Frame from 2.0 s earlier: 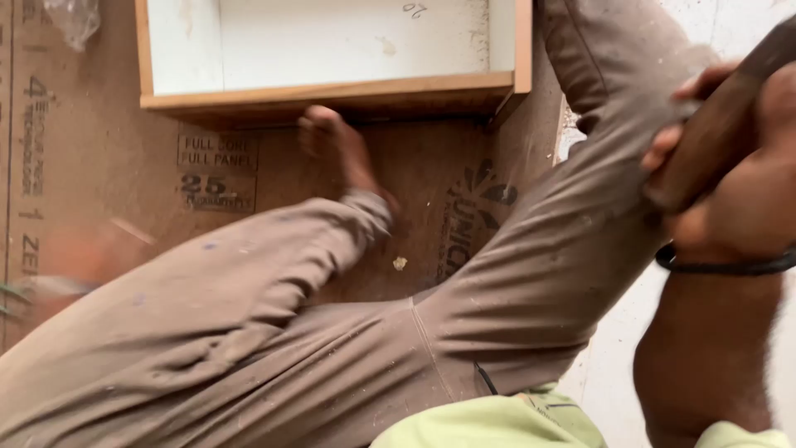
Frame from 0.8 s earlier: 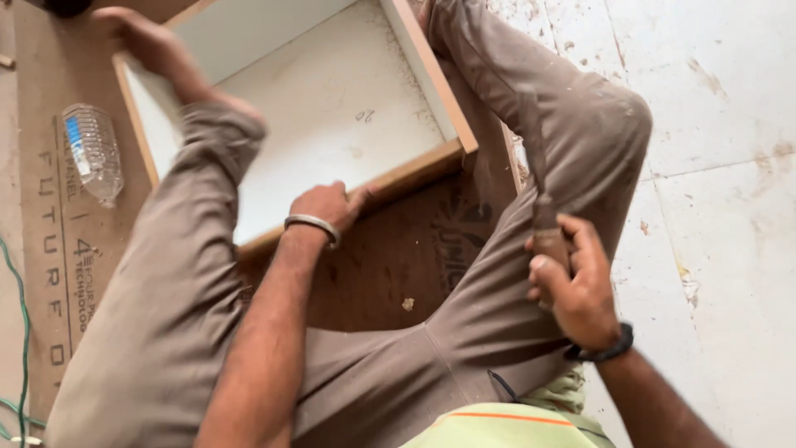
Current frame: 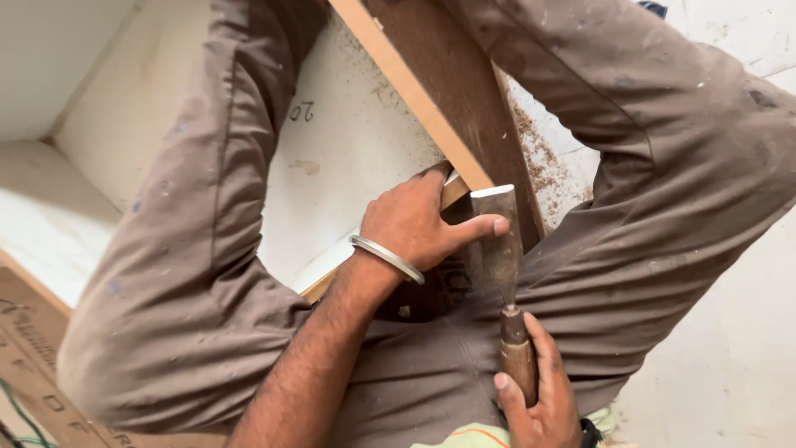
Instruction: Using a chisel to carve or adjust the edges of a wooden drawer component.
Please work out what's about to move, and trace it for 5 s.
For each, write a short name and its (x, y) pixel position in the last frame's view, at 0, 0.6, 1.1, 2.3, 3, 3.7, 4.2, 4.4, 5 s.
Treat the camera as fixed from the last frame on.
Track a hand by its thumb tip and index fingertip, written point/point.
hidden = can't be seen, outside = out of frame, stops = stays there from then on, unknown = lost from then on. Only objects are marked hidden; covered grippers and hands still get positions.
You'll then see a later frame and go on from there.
white wooden drawer: (267, 118) (285, 136) (286, 137) (285, 132) (286, 132) (285, 137) (280, 140) (285, 142) (289, 137)
wide chisel with wooden handle: (509, 301) (498, 292) (499, 257) (517, 293) (527, 295) (532, 291) (544, 288) (608, 284) (519, 291)
left hand: (507, 228)/(448, 193) (499, 218)/(440, 194) (491, 200)/(441, 203) (500, 226)/(442, 189) (502, 225)/(439, 186) (502, 219)/(443, 196) (501, 225)/(437, 191) (504, 216)/(439, 190) (507, 223)/(440, 185)
right hand: (505, 373)/(533, 317) (487, 375)/(522, 309) (499, 333)/(522, 275) (525, 377)/(550, 322) (544, 379)/(564, 324) (548, 375)/(568, 315) (573, 371)/(587, 311) (605, 363)/(630, 300) (535, 373)/(556, 322)

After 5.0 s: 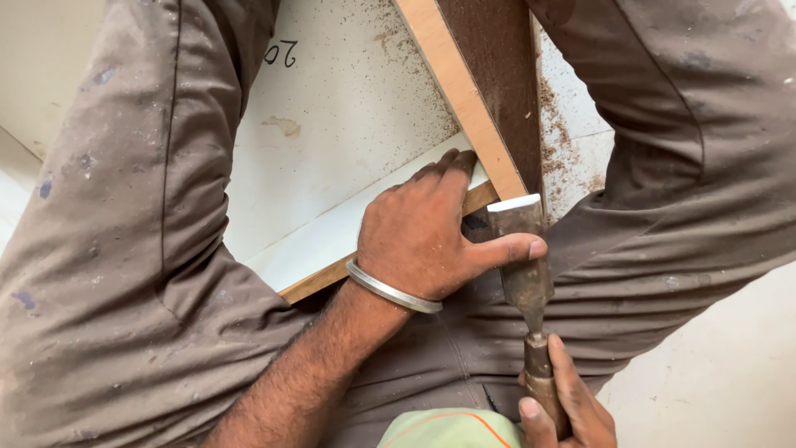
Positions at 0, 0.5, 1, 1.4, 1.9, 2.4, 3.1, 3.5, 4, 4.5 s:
wide chisel with wooden handle: (534, 317) (539, 320) (545, 319) (544, 327) (540, 318) (547, 317) (539, 287) (547, 316) (550, 315) (557, 318)
left hand: (543, 256)/(457, 184) (543, 248)/(461, 170) (543, 247)/(459, 169) (543, 262)/(459, 161) (542, 249)/(461, 166) (542, 245)/(458, 173) (538, 221)/(455, 202) (543, 245)/(456, 188) (543, 242)/(455, 206) (545, 258)/(453, 208)
right hand: (532, 394)/(559, 341) (541, 396)/(565, 345) (550, 390)/(571, 340) (547, 399)/(569, 352) (544, 391)/(567, 342) (551, 390)/(573, 341) (542, 369)/(566, 312) (555, 385)/(575, 335) (559, 387)/(575, 333) (570, 382)/(583, 333)

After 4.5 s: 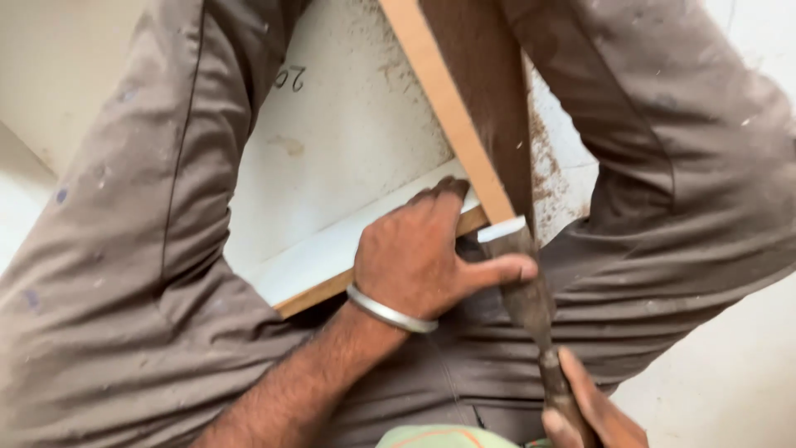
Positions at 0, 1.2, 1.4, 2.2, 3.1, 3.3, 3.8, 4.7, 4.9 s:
white wooden drawer: (267, 118) (236, 117) stops
wide chisel with wooden handle: (542, 339) (554, 324) (560, 320) (569, 322) (569, 294) (565, 289) (570, 283) (564, 276) (557, 255)
left hand: (530, 278)/(446, 228) (579, 338)/(527, 248) (585, 348)/(533, 250) (572, 327)/(531, 249) (570, 305)/(526, 234) (567, 297)/(525, 226) (564, 286)/(522, 219) (566, 282)/(520, 212) (557, 263)/(508, 191)
right hand: (556, 405)/(569, 356) (566, 407)/(589, 336) (591, 411)/(599, 360) (607, 397)/(616, 370) (602, 383)/(612, 335) (603, 374)/(608, 326) (615, 364)/(617, 320) (609, 358)/(614, 312) (604, 336)/(607, 286)

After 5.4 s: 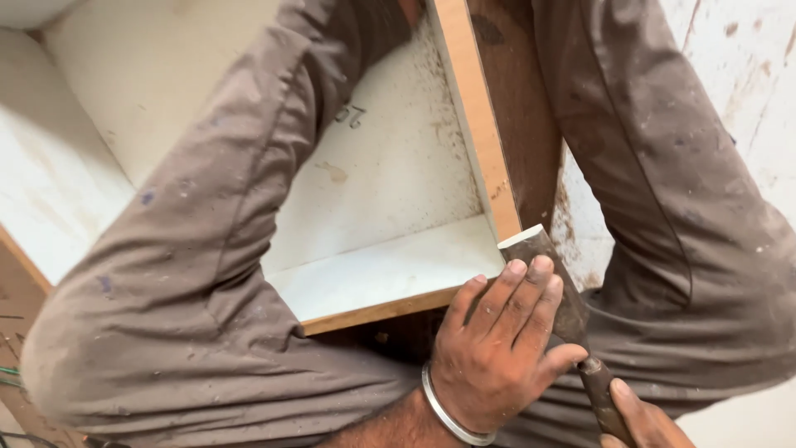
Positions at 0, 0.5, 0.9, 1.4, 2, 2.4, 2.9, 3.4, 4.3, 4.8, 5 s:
wide chisel with wooden handle: (580, 343) (697, 351) (671, 345) (551, 360) (557, 338) (558, 338) (563, 339) (567, 330) (575, 318) (575, 300) (573, 298)
left hand: (585, 354)/(552, 283) (561, 335)/(545, 250) (559, 403)/(511, 383) (676, 348)/(588, 345) (665, 299)/(605, 308) (652, 303)/(618, 307) (645, 290)/(615, 300) (634, 276)/(605, 293) (645, 269)/(604, 284) (644, 241)/(608, 256) (634, 236)/(606, 250)
right hand: (617, 412)/(630, 364) outside/(726, 400) (659, 439)/(708, 397) (565, 432)/(585, 391) (578, 424)/(595, 379) (575, 432)/(594, 382) (587, 420)/(604, 376) (596, 406)/(605, 361) (600, 386)/(610, 341) (604, 378)/(610, 328) (611, 370)/(617, 323)

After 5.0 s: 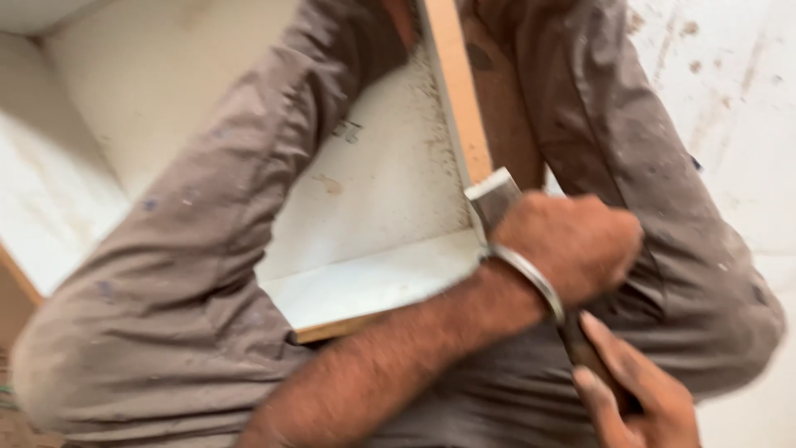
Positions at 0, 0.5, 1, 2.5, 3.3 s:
wide chisel with wooden handle: (560, 302) (560, 303) (554, 283) (554, 274) (550, 271)
left hand: (616, 246)/(591, 258) (622, 249)/(592, 263) (613, 224)/(591, 246) (620, 215)/(586, 229) (629, 201)/(589, 213)
right hand: (592, 372)/(598, 328) (583, 376)/(592, 328) (584, 359)/(589, 309) (575, 351)/(586, 298) (572, 339)/(578, 289)

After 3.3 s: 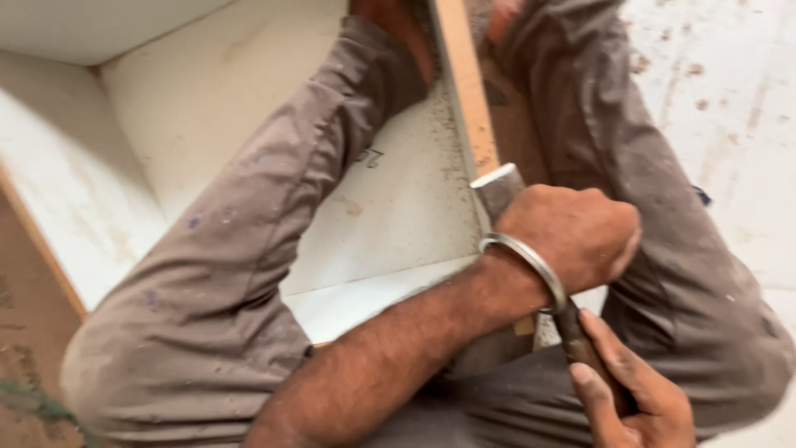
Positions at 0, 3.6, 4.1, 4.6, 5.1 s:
white wooden drawer: (286, 174) (286, 174) (271, 271) (250, 238) (250, 238)
wide chisel with wooden handle: (557, 296) hidden hidden outside outside
small red and blue hand plane: (703, 197) hidden hidden hidden (514, 324)
right hand: (580, 363)/(585, 314) (481, 75)/(477, 33) (748, 283)/(742, 282) unknown

